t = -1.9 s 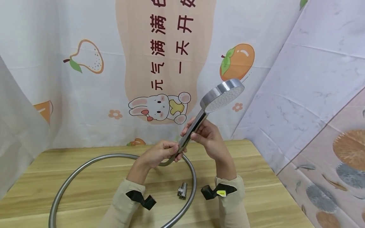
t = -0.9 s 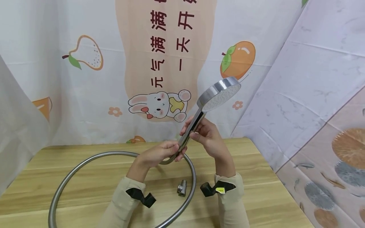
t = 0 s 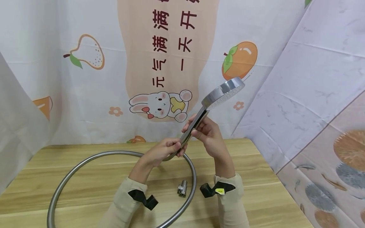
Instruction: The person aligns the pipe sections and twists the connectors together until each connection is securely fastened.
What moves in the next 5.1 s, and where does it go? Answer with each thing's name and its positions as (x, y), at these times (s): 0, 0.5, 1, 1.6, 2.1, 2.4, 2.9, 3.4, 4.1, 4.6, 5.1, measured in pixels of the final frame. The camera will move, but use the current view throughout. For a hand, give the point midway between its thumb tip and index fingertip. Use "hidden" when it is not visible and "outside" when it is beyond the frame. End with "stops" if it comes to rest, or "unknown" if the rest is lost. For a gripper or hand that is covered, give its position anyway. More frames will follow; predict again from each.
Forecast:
chrome shower head: (206, 107) (206, 107) (205, 104) (202, 104) (203, 103) (205, 102) (208, 102) (209, 103) (206, 103) (207, 103) (195, 90)
flexible metal shower hose: (55, 196) (53, 197) (48, 197) (52, 192) (53, 192) (53, 193) (53, 192) (49, 194) (46, 196) (49, 196) (46, 198)
left hand: (181, 149) (181, 146) (180, 139) (177, 138) (178, 138) (178, 138) (177, 136) (178, 135) (175, 136) (174, 134) (169, 127)
right hand: (188, 127) (187, 125) (184, 121) (183, 119) (184, 119) (185, 117) (186, 116) (187, 115) (185, 116) (186, 117) (183, 122)

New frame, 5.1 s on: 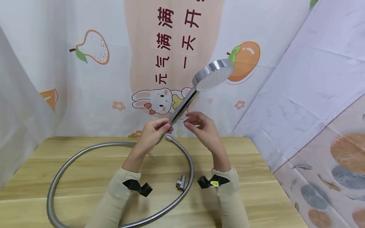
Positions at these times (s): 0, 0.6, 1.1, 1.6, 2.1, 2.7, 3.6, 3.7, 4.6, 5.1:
chrome shower head: (197, 89) (201, 91) (199, 89) (201, 98) (200, 99) (207, 109) (207, 128) (207, 128) (207, 138) (205, 137)
flexible metal shower hose: (52, 188) (48, 192) (46, 191) (44, 190) (42, 191) stops
left hand: (170, 124) (170, 121) (169, 118) (169, 120) (170, 120) (175, 126) (178, 133) (179, 133) (179, 138) (178, 137)
right hand: (184, 120) (184, 133) (179, 142) (179, 149) (179, 153) (184, 158) (185, 164) stops

